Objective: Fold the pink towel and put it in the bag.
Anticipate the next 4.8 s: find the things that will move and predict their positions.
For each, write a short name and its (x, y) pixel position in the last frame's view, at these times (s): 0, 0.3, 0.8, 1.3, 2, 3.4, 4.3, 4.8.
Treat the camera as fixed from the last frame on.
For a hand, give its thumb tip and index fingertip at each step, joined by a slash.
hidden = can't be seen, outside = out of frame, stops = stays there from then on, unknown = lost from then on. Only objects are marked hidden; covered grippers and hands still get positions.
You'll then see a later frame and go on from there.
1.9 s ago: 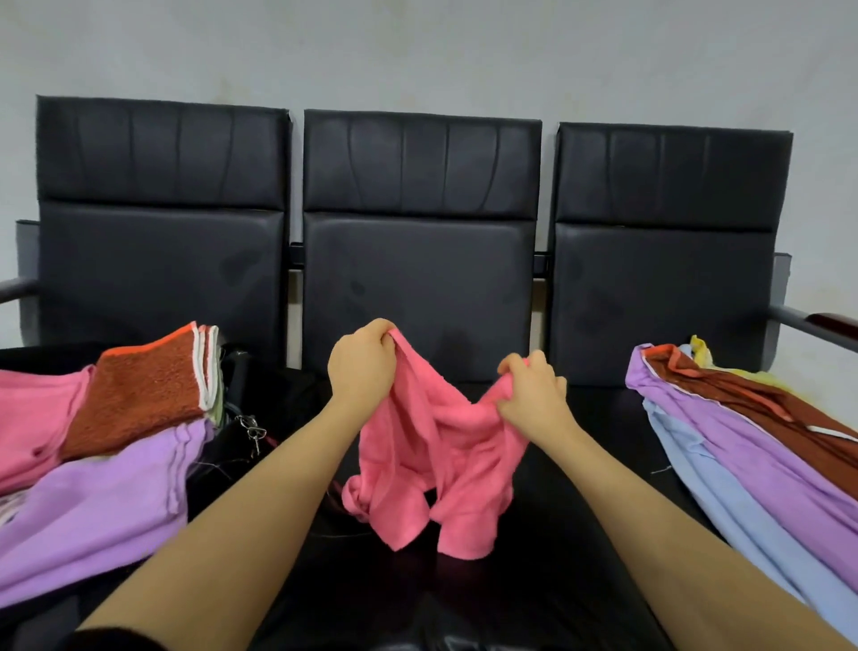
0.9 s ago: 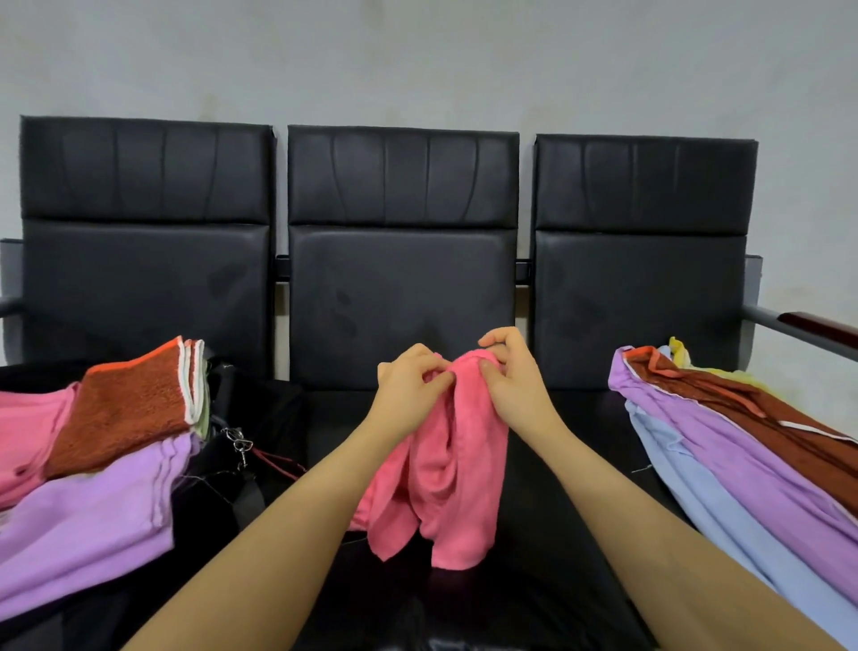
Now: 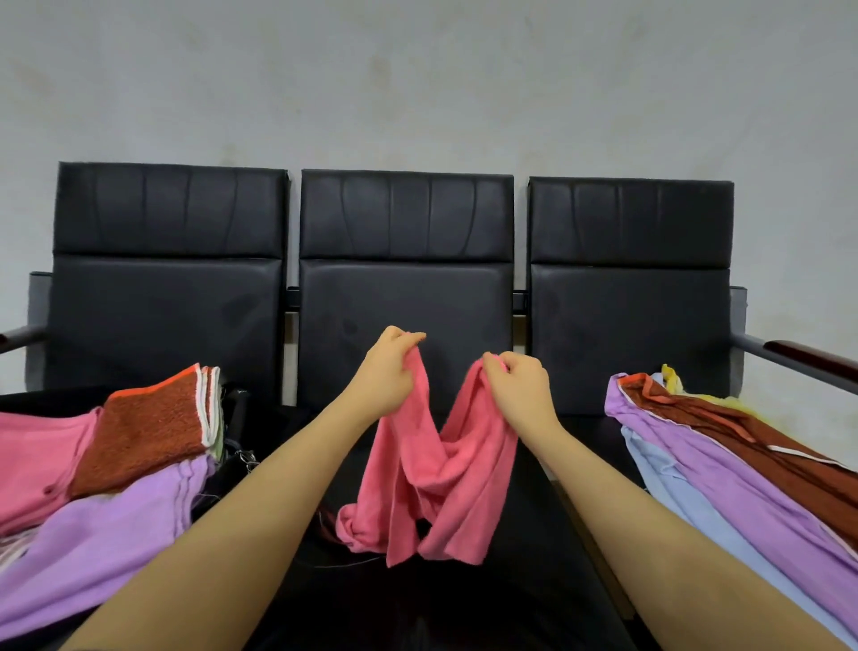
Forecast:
pink towel: (440, 472) (446, 493) (450, 485) (446, 497) (450, 456) (434, 485) (454, 414) (445, 407)
left hand: (393, 368)/(419, 330) (412, 355)/(452, 334) (432, 381)/(416, 396) (381, 336)/(385, 355) (343, 274)/(356, 272) (444, 338)/(455, 341) (336, 241)/(346, 229) (321, 263)/(330, 232)
right hand: (489, 356)/(509, 380) (457, 378)/(456, 350) (475, 372)/(468, 374) (519, 382)/(512, 391) (556, 301)/(543, 311) (454, 348)/(460, 367) (576, 271)/(573, 275) (589, 291)/(593, 269)

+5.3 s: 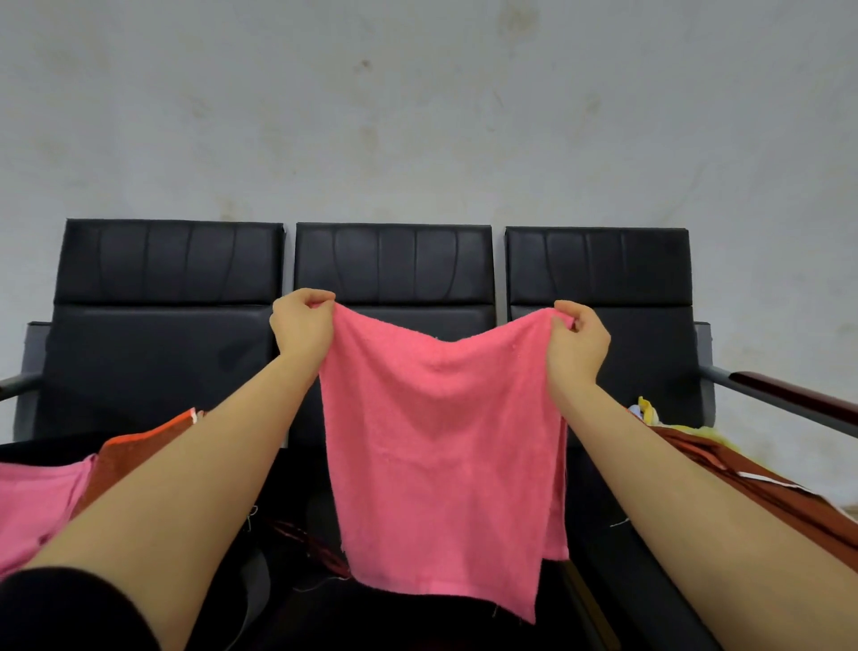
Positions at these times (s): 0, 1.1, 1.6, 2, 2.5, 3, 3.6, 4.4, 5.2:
pink towel: (445, 454) (432, 457) (422, 429) (419, 442) (423, 479) (423, 391) (438, 502) (430, 542) (422, 543)
left hand: (322, 305)/(332, 294) (294, 320)/(306, 323) (279, 319)/(294, 322) (281, 329)/(295, 331) (311, 385)/(322, 364) (330, 338)/(341, 318) (313, 471)/(325, 466) (328, 502)/(323, 496) (360, 517)/(356, 501)
right hand: (555, 322)/(552, 301) (569, 327)/(562, 311) (565, 319)/(550, 313) (556, 329)/(548, 324) (543, 369)/(525, 370) (523, 335)/(510, 325) (549, 448)/(533, 448) (508, 465)/(505, 478) (448, 497)/(445, 472)

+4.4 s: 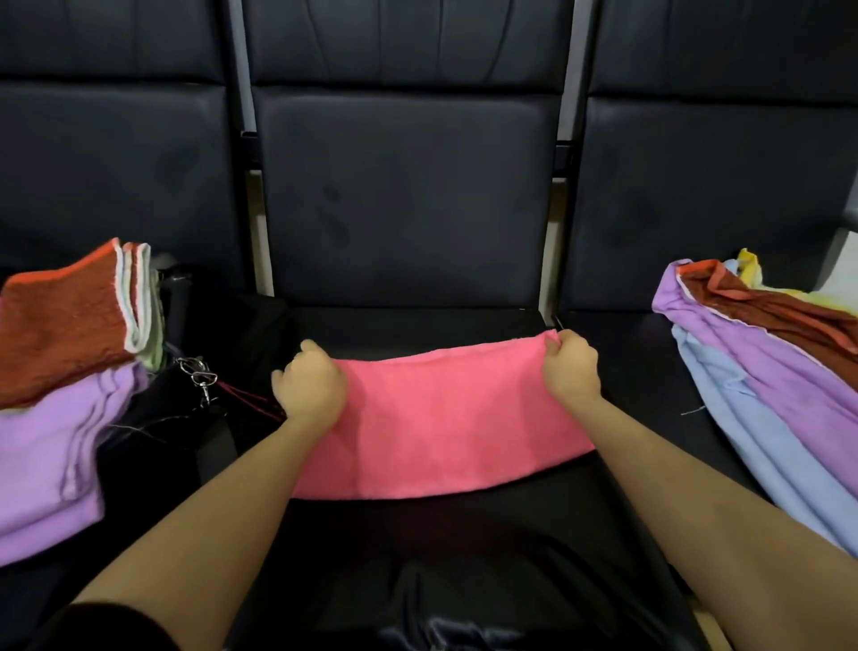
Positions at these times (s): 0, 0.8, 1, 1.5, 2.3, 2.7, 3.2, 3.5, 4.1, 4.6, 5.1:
pink towel: (445, 419) (437, 418) (443, 429) (458, 449) (404, 456) (462, 451) (478, 444) (467, 444) (423, 420) (203, 373) (67, 440)
left hand: (316, 368)/(311, 360) (358, 386)/(355, 365) (362, 419)/(357, 403) (348, 475)/(323, 457) (330, 391)/(314, 379) (437, 377)/(421, 382) (438, 430)/(430, 406) (445, 445)/(423, 412) (357, 405)/(360, 378) (65, 358)/(78, 306) outside
right hand: (556, 334)/(548, 349) (471, 367)/(469, 337) (482, 395)/(483, 364) (497, 424)/(500, 392) (399, 445)/(403, 407) (508, 418)/(501, 414) (522, 413)/(542, 409) (500, 430)/(533, 431) (460, 389)/(474, 373) (218, 319)/(235, 296) (63, 404)/(104, 347)

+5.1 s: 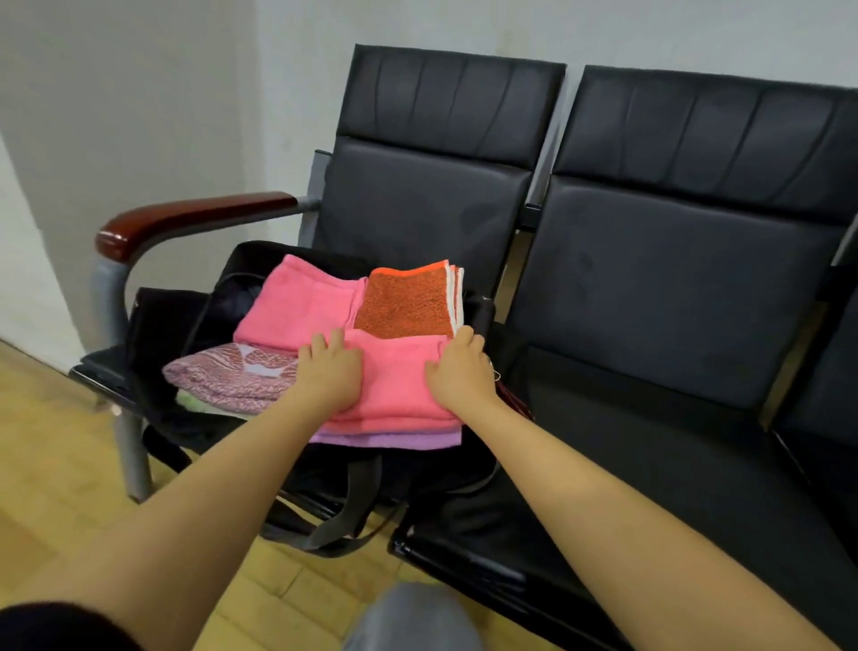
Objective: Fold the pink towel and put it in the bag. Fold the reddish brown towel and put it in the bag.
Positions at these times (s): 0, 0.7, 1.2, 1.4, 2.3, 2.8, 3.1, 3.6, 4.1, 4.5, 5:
pink towel: (394, 383) (390, 386) (344, 369) stops
reddish brown towel with leaf border: outside outside outside outside outside outside outside outside outside outside (751, 562)
left hand: (348, 360)/(352, 350) (419, 351)/(416, 346) (707, 430)/(711, 433) outside outside outside outside outside (675, 435)/(679, 420) (676, 529)/(651, 488) (626, 475)/(618, 442)
right hand: (436, 359)/(459, 331) (482, 353)/(473, 356) (779, 441)/(758, 444) outside outside outside outside outside (719, 444)/(711, 433) (704, 526)/(705, 501) (716, 482)/(717, 471)

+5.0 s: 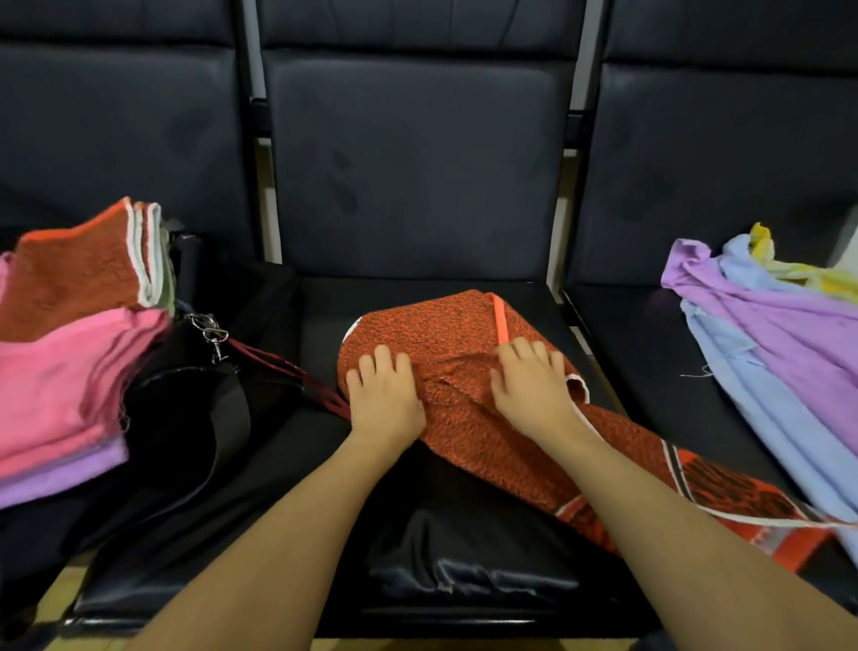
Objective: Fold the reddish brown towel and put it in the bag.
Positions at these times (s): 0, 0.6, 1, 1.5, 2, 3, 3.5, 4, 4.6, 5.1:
reddish brown towel with leaf border: (523, 436) (531, 442) (535, 434) (544, 470) (534, 476) (513, 452) (500, 292) (486, 269) (480, 250) (512, 185)
left hand: (411, 392)/(400, 359) (420, 396)/(393, 382) (391, 347)/(388, 321) (423, 371)/(454, 314) (442, 345)/(436, 354) (370, 292)/(379, 256) (364, 150)/(357, 36) outside (242, 8)/outside outside
right hand: (493, 366)/(497, 354) (511, 344)/(514, 346) (530, 324)/(499, 298) (455, 361)/(446, 333) (471, 336)/(460, 332) (512, 291)/(515, 283) (636, 85)/(612, 55) outside (709, 46)/outside outside

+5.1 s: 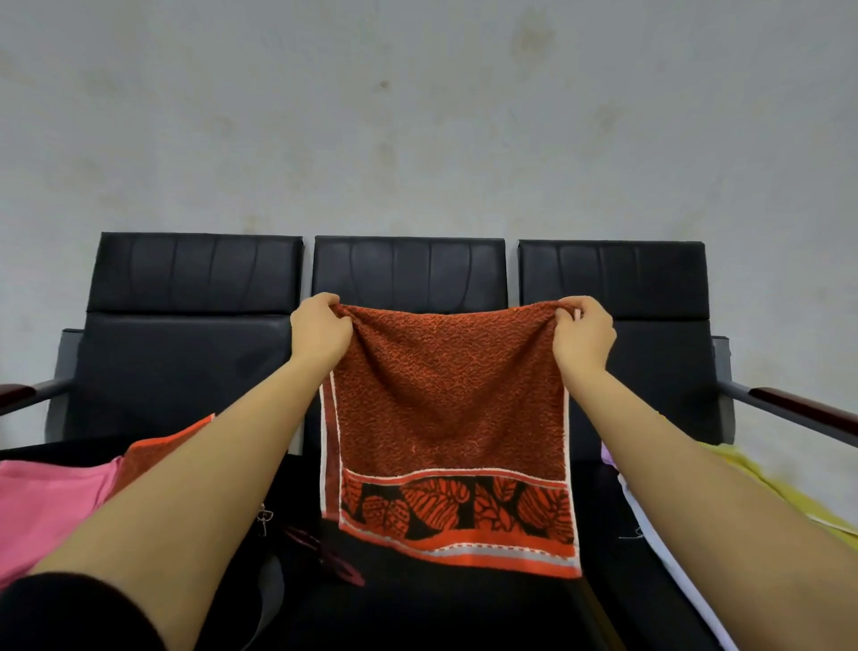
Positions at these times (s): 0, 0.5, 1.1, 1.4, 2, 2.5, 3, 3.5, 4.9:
reddish brown towel with leaf border: (452, 427) (460, 449) (450, 445) (452, 465) (439, 475) (425, 442) (430, 450) (436, 546) (432, 548)
left hand: (339, 318)/(336, 296) (333, 334)/(340, 338) (327, 355)/(341, 358) (325, 366)/(327, 361) (342, 401)/(343, 370) (346, 380)/(351, 356) (336, 451)/(347, 434) (331, 496)/(333, 512) (357, 534)/(343, 504)
right hand: (570, 308)/(559, 302) (584, 327)/(580, 310) (574, 350)/(570, 339) (566, 351)/(567, 351) (549, 381)/(535, 388) (518, 369)/(505, 363) (528, 433)/(516, 423) (522, 491)/(512, 503) (452, 529)/(451, 516)

